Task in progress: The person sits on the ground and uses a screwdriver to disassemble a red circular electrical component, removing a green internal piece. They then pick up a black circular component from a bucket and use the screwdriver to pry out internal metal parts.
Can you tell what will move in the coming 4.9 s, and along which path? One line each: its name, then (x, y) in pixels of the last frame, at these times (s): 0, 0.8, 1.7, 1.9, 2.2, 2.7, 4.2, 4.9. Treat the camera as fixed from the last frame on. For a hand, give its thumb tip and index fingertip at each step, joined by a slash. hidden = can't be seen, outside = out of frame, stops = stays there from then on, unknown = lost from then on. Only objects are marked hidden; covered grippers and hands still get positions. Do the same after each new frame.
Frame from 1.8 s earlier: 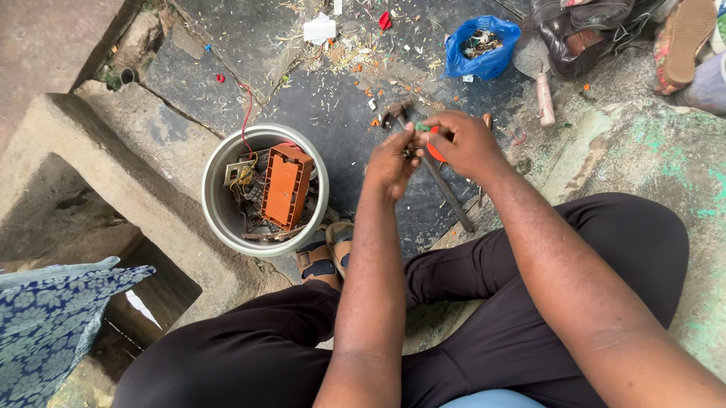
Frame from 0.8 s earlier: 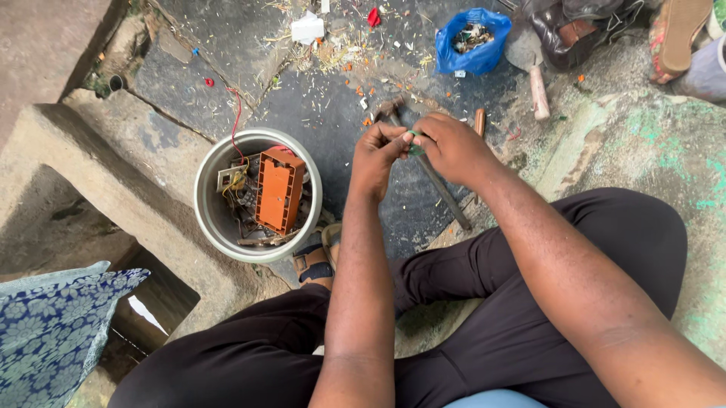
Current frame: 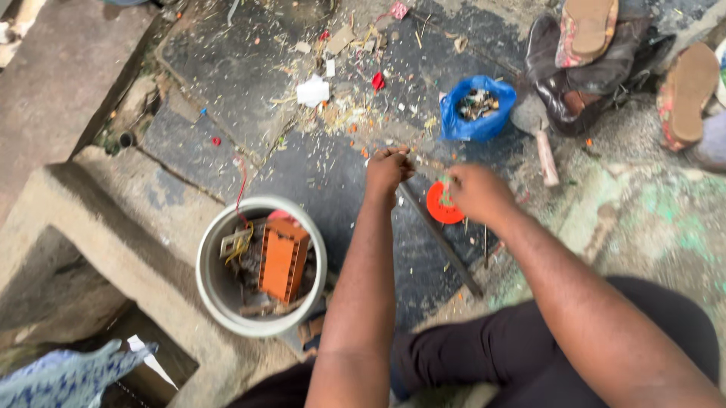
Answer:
small green circuit board: (447, 193) (444, 205) (416, 197) (415, 180) (413, 152) (422, 182) (430, 198) (431, 183)
left hand: (403, 154)/(406, 149) (407, 74)/(410, 78) (416, 60)/(450, 64) (383, 98)/(411, 97) (386, 166)/(395, 158) (408, 235)/(405, 212) (406, 219)/(409, 210) (390, 221)/(396, 211)
right hand: (450, 185)/(449, 178) (452, 183)/(454, 181) (442, 192)/(437, 187) (433, 176)/(429, 172) (432, 154)/(429, 155) (432, 233)/(434, 223) (413, 229)/(414, 226) (430, 199)/(422, 194)

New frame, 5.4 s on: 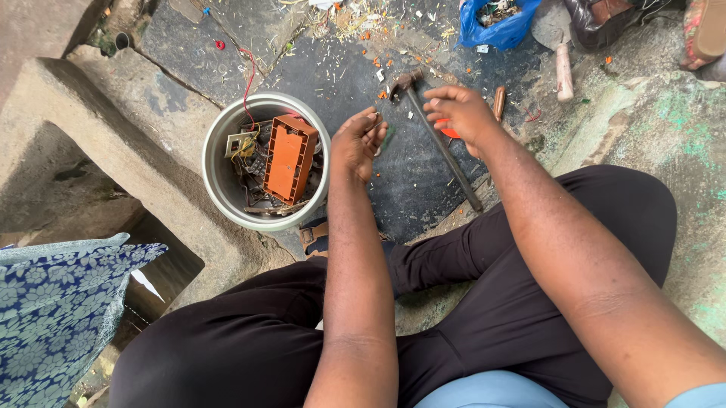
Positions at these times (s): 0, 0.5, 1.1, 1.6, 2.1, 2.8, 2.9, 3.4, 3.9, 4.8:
small green circuit board: (387, 136) (387, 136) (387, 136) (360, 144) (329, 154) hidden hidden hidden hidden hidden
red perforated plastic disc: (451, 127) (451, 127) (451, 127) (451, 127) (451, 127) (451, 127) (451, 127) (460, 117) (419, 103) (464, 134)
left hand: (372, 118)/(375, 111) (416, 135)/(415, 136) (384, 129)/(389, 131) (370, 163)/(377, 163) (366, 161)/(373, 161) (380, 160)/(385, 158) (385, 161)/(391, 159) (398, 164)/(403, 164) (392, 122)/(401, 115) (446, 124)/(444, 107)
right hand: (433, 105)/(424, 95) (429, 131)/(425, 129) (505, 57)/(503, 54) (375, 153)/(368, 139) (318, 148)/(322, 143) (391, 129)/(391, 126) (428, 124)/(426, 121) (474, 113)/(483, 99) (435, 94)/(431, 87) (485, 110)/(452, 98)

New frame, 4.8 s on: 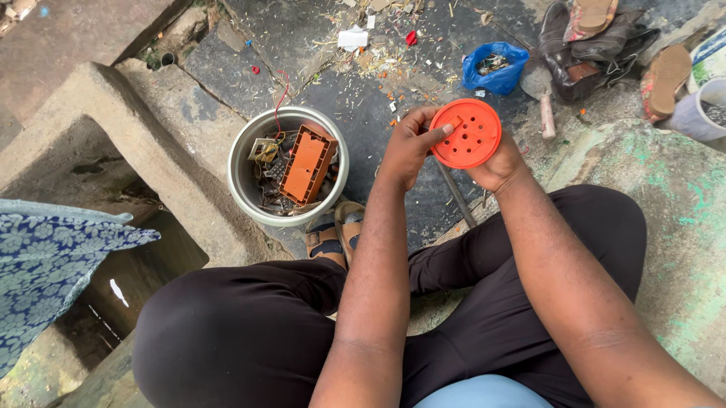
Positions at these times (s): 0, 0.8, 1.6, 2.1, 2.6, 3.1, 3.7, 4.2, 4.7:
red perforated plastic disc: (465, 134) (369, 140) (249, 179) (250, 174) (250, 170) hidden hidden hidden hidden
orange rectangular plastic box: (309, 164) (309, 164) (309, 164) (302, 152) (275, 147) (242, 127) (208, 146) (208, 148) (201, 148)
black round component with metal terminals: hidden hidden hidden hidden hidden (294, 181) (294, 181) (287, 180) (280, 178)
left hand: (450, 127)/(449, 116) (354, 140)/(365, 147) (219, 187)/(225, 180) (241, 175)/(247, 170) (238, 159)/(245, 158) (249, 147)/(222, 137) (219, 160)/(198, 163) stops
right hand: (482, 119)/(455, 112) (380, 139)/(381, 140) (261, 184)/(263, 180) (304, 125)/(310, 117) (263, 124)/(269, 116) (235, 95)/(240, 91) (313, 173)/(310, 169) (298, 188)/(294, 194) (301, 168)/(299, 162)

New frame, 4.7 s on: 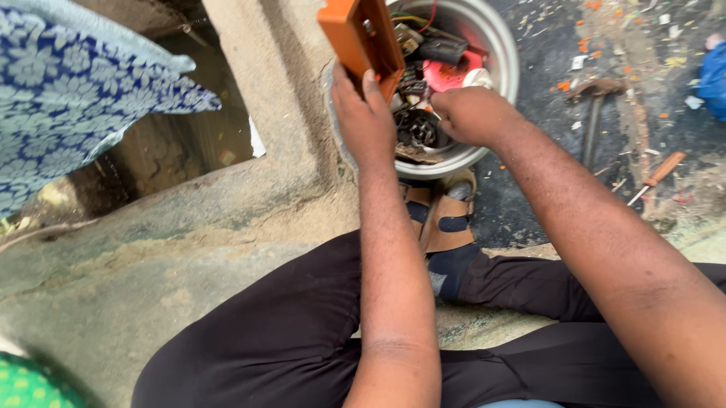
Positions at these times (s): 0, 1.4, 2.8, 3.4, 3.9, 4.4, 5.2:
orange rectangular plastic box: (362, 43) (383, 76) (413, 118) stops
black round component with metal terminals: (420, 127) (526, 93) (610, 156) (598, 158) (600, 160) (609, 161) (623, 150)
screwdriver with orange handle: (649, 186) (649, 186) (649, 186) (649, 186) (636, 204) (696, 191) outside
left hand: (369, 74)/(335, 60) (375, 95)/(346, 82) (588, 131)/(597, 133) (583, 144)/(596, 145) (581, 146)/(584, 141) (596, 145)/(590, 138) (611, 139)/(603, 122)
right hand: (447, 125)/(446, 114) (548, 97)/(546, 87) (630, 209)/(638, 214) (580, 214)/(592, 218) (586, 205)/(602, 199) (634, 181)/(654, 172) outside

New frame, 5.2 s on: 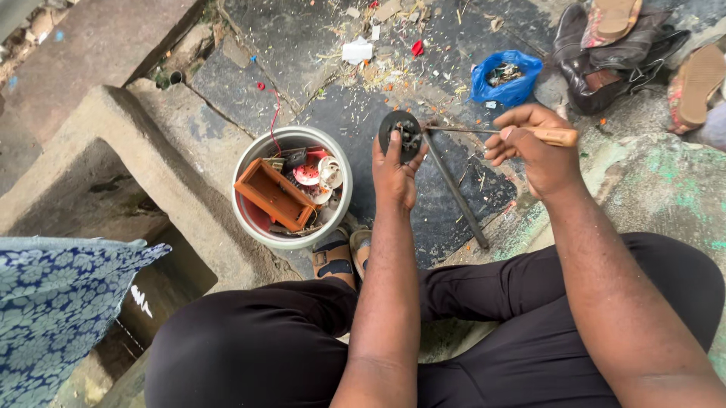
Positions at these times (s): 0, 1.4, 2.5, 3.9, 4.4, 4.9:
black round component with metal terminals: (400, 136) (394, 136) (379, 139) (375, 133) (378, 136) (387, 142)
screwdriver with orange handle: (505, 133) (485, 140) (471, 148) (469, 158) (471, 155) (480, 148)
left hand: (394, 134)/(392, 125) (390, 135)/(387, 127) (383, 140)/(371, 129) (376, 135)/(368, 123) (379, 136)/(372, 124) (387, 142)/(380, 131)
right hand: (505, 130)/(503, 122) (492, 149)/(492, 135) (480, 153)/(494, 164) (467, 175)/(478, 178) (461, 177)/(478, 160) (468, 172)/(484, 166)

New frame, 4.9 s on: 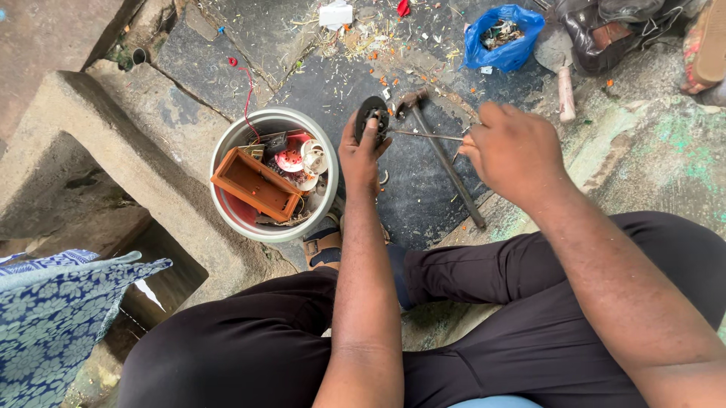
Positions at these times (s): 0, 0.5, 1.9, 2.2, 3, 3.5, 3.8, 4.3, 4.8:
black round component with metal terminals: (372, 121) (368, 120) (374, 121) (380, 123) (363, 121) (367, 116) (370, 114) (377, 115) (423, 107)
screwdriver with orange handle: (466, 139) (448, 148) (470, 142) (474, 144) (452, 144) (459, 141) (472, 141) (487, 126) (467, 109)
left hand: (372, 122)/(363, 109) (371, 121)/(360, 109) (375, 120)/(366, 107) (383, 123)/(374, 109) (366, 122)/(354, 110) (367, 116)/(359, 104) (368, 113)/(360, 102) (373, 114)/(368, 104) (417, 108)/(416, 95)
right hand: (459, 154)/(477, 145) (458, 156)/(464, 140) (465, 153)/(481, 135) (478, 149)/(485, 150) (454, 150)/(472, 155) (460, 148)/(483, 148) (477, 149)/(485, 132) (489, 137)/(497, 131) (447, 118)/(457, 120)

